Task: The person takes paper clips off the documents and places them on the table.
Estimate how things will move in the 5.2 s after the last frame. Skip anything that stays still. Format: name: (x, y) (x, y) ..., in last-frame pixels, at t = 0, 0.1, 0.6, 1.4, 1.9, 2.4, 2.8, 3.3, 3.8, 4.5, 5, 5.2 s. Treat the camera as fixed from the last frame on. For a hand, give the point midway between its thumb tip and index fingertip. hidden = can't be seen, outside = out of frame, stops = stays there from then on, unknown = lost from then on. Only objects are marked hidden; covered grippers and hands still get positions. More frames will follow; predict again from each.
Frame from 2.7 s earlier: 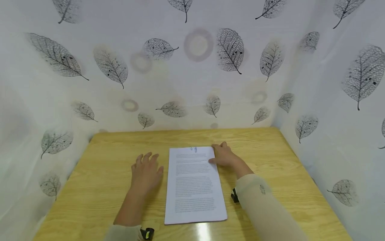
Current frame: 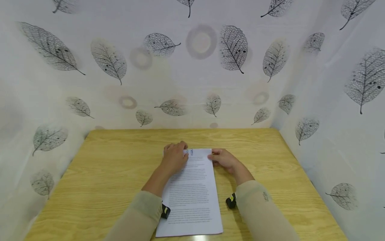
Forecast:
green paper clip: (187, 152) (187, 152) (187, 152) (186, 152) (181, 150) (171, 146) (166, 149) (159, 153) (154, 157) stops
left hand: (187, 151) (188, 151) (188, 152) (187, 152) (182, 149) (173, 147) (168, 151) (161, 155) (156, 159) (156, 159) (154, 157) (151, 154)

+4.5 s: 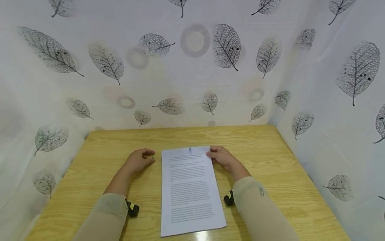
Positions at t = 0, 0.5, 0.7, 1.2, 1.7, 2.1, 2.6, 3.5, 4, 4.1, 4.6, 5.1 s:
blue paper clip: (190, 151) (190, 151) (190, 151) (190, 151) (190, 151) (190, 151) (190, 151) (190, 151) (189, 150) (188, 150) (181, 146) (173, 145)
left hand: (154, 157) (153, 156) (149, 153) (169, 145) (183, 147) (187, 150) (191, 151) (191, 152) (189, 150) (188, 150) (181, 147) (173, 145)

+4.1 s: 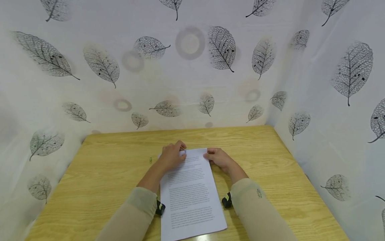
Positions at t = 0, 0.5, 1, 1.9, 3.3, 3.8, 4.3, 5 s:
stack of printed white documents: (188, 192) (189, 192) (189, 192) (188, 193) (189, 192) (188, 192) (187, 188) (190, 178)
blue paper clip: (185, 152) (178, 148) (170, 147) (152, 148) (143, 160) (143, 161) (143, 162) hidden
left hand: (185, 152) (178, 149) (170, 147) (152, 149) (143, 161) (143, 161) (143, 159) (147, 167)
right hand: (202, 155) (202, 155) (203, 155) (203, 154) (203, 155) (203, 155) (204, 151) (208, 148)

